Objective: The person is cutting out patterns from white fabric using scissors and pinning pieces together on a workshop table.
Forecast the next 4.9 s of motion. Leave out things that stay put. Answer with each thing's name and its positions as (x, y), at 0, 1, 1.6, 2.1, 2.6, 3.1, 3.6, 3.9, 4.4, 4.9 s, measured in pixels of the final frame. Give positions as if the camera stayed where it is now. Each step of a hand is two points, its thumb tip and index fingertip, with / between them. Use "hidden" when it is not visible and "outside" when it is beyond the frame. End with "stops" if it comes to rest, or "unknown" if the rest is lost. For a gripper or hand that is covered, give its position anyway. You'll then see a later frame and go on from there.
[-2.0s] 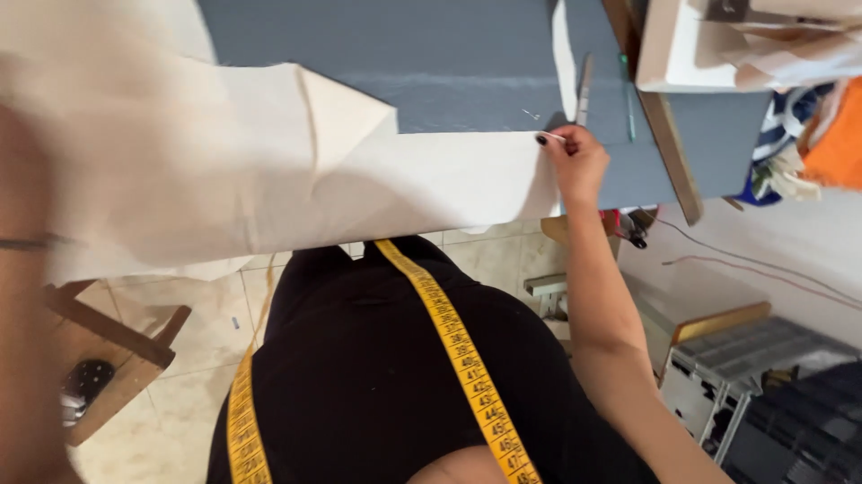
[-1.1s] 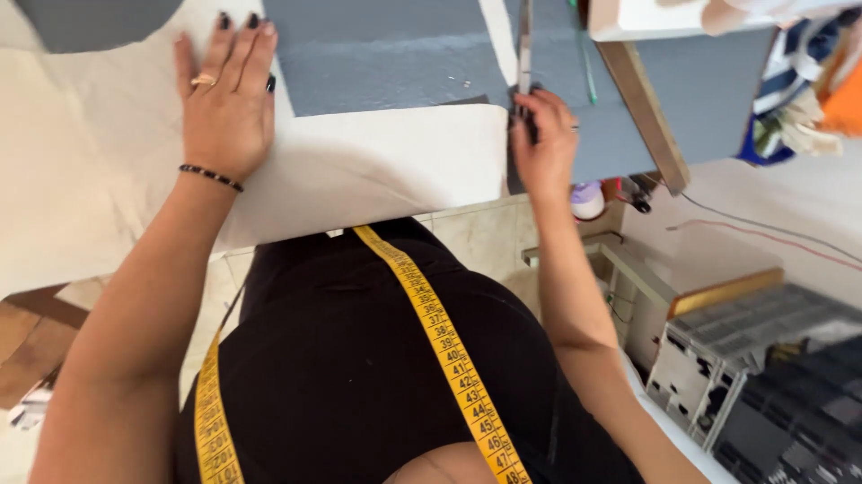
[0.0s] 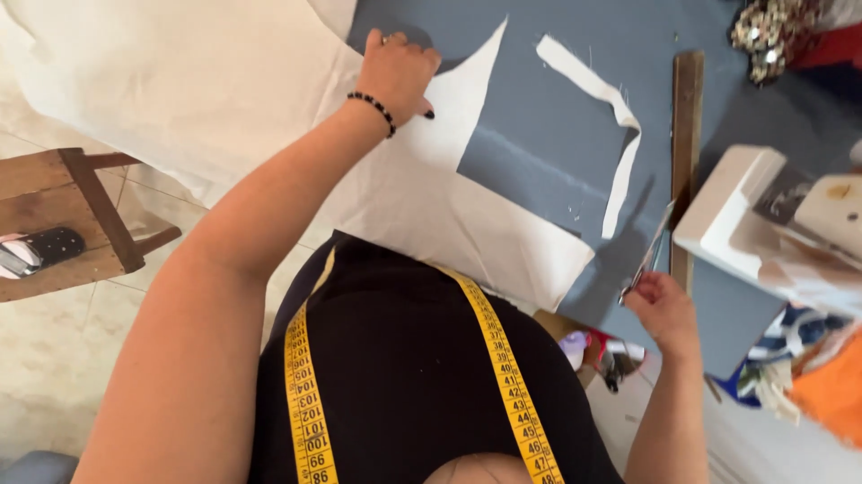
large white fabric panel: (310, 114) (340, 110) stops
small rectangular white fabric piece: hidden outside outside (423, 41) (534, 177) (649, 438) (651, 294) stops
metal scissors: (646, 258) (554, 141) (554, 141) (554, 141) (554, 141) (554, 141) (561, 143) (552, 141) hidden hidden
small sewing pin: hidden hidden hidden hidden hidden hidden (574, 211) (571, 209) (580, 203) (558, 191)
left hand: (429, 108)/(418, 74) outside unknown
right hand: (627, 295)/(636, 278) (425, 17)/(421, 9) outside unknown

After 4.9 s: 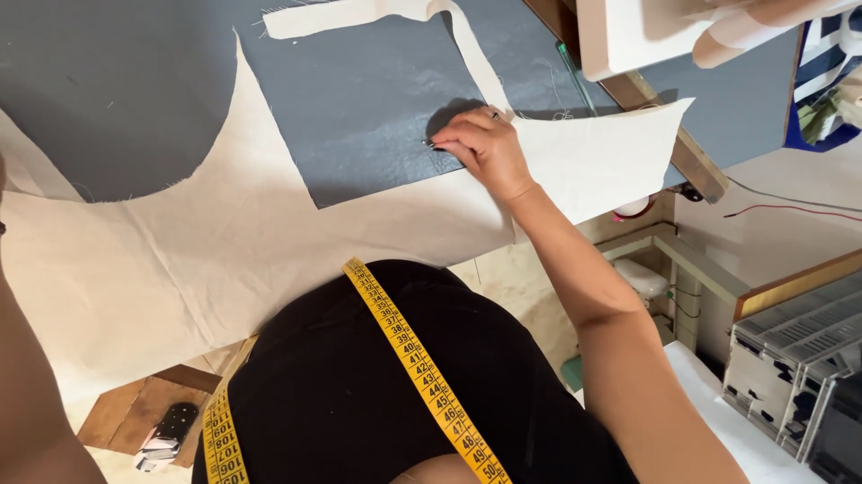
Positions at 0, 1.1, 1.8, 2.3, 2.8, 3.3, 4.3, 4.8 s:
large white fabric panel: (175, 269) (175, 269) (175, 269) (175, 269) (165, 283) (185, 257) (130, 205) hidden
small sewing pin: (430, 142) (412, 172) (392, 228) hidden hidden hidden hidden hidden
small sewing pin: (424, 141) (413, 175) (392, 234) hidden hidden hidden hidden hidden
left hand: (30, 120)/(29, 95) (404, 181)/(412, 167) (376, 234)/(384, 241) outside outside outside unknown
right hand: (436, 143)/(434, 142) (423, 171)/(423, 169) (396, 232)/(391, 227) (493, 185)/(491, 169) (499, 184)/(516, 162) (502, 178)/(509, 174) (428, 2)/(435, 0) (557, 145)/(610, 137)

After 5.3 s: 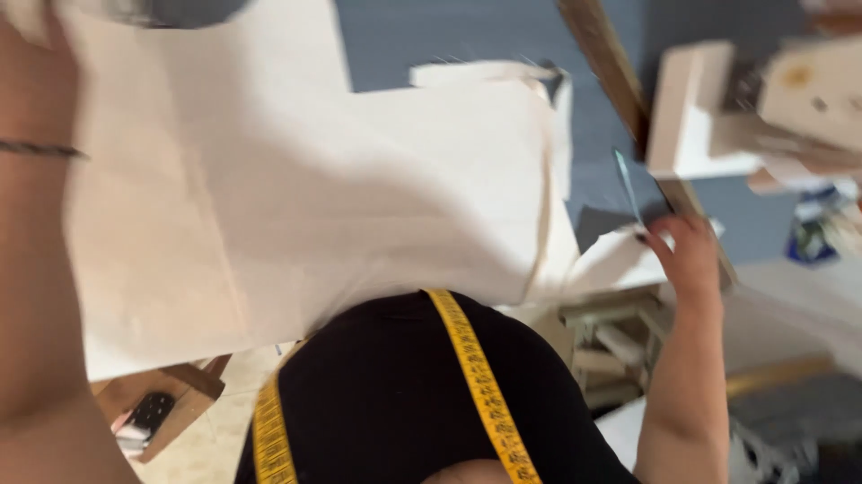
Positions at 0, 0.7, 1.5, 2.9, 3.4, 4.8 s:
large white fabric panel: hidden (325, 173) (337, 177) (244, 226) stops
small rectangular white fabric piece: (640, 259) (659, 388) (688, 330) (432, 210) (402, 189) (460, 244)
right hand: (646, 234)/(653, 230) (560, 356)/(587, 347) (711, 288)/(764, 284) (575, 141)/(590, 136) (466, 254)/(475, 245) (522, 282)/(528, 282)

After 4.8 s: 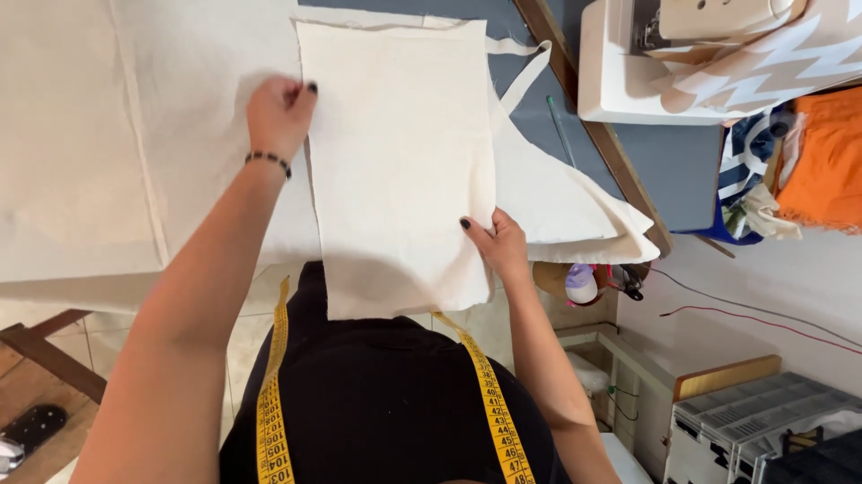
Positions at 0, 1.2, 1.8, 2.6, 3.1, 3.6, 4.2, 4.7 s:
small rectangular white fabric piece: (400, 168) (396, 138) (394, 136) (396, 132) stops
left hand: (310, 87)/(303, 100) (305, 17)/(297, 34) (310, 15)/(298, 30) (307, 12)/(296, 25) (310, 11)/(296, 35) (307, 13)/(292, 40) (303, 23)/(299, 42) (305, 23)/(298, 43)
right hand: (465, 222)/(472, 227) outside (416, 59)/(447, 20) (469, 193)/(494, 169) (487, 222)/(491, 238) stops

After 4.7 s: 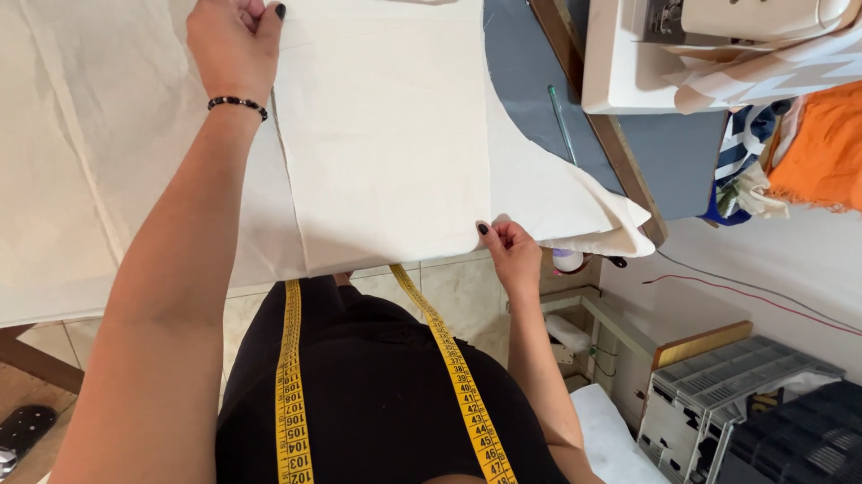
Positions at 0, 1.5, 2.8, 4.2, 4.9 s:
large white fabric panel: (121, 155) (121, 155) (129, 97) (106, 105) (104, 98)
small rectangular white fabric piece: (387, 132) (378, 141) (369, 139) (373, 150) (366, 149)
small sewing pin: hidden hidden hidden (428, 8) (425, 27)
left hand: (271, 9)/(264, 35) (267, 9)/(256, 21) (397, 20)/(398, 18) (397, 13)/(409, 29) (395, 11)/(408, 27)
right hand: (483, 226)/(488, 240) (398, 61)/(440, 9) (563, 266)/(557, 270) (444, 25)/outside (444, 27)/(442, 27)

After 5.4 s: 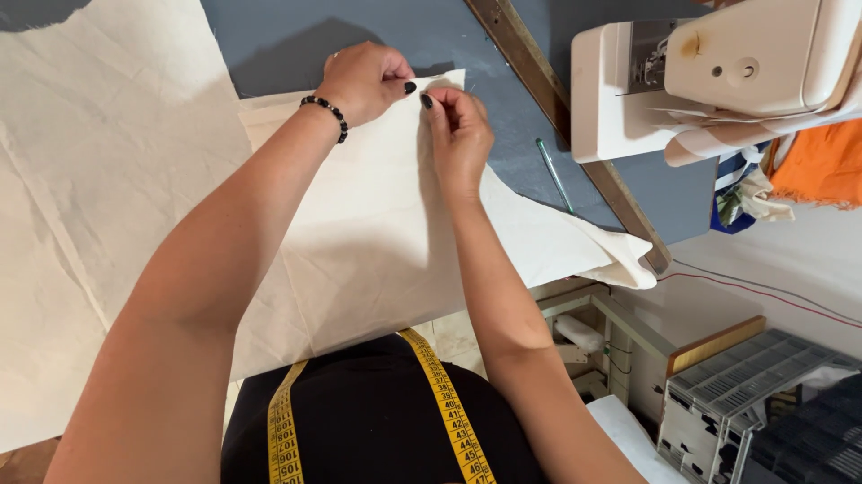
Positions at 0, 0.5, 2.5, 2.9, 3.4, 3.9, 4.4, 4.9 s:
large white fabric panel: (121, 215) (124, 207) (196, 270) (157, 279) (150, 275) (145, 273) (150, 272) (145, 285)
small sewing pin: hidden hidden hidden (322, 142) (321, 118) (316, 111) (318, 114) (323, 115)
left hand: (402, 81)/(409, 88) (406, 85)/(411, 93) (293, 108)/(293, 109) (301, 108)/(299, 104) (299, 103)/(299, 105) (297, 103)/(300, 102) (298, 100)/(306, 113) (298, 101)/(315, 109)
right hand: (433, 101)/(430, 97) (433, 100)/(434, 99) (531, 435)/(475, 473) (342, 150)/(331, 141) (334, 119)/(330, 117) (332, 121)/(320, 109) (336, 117)/(325, 112) (332, 119)/(331, 114)

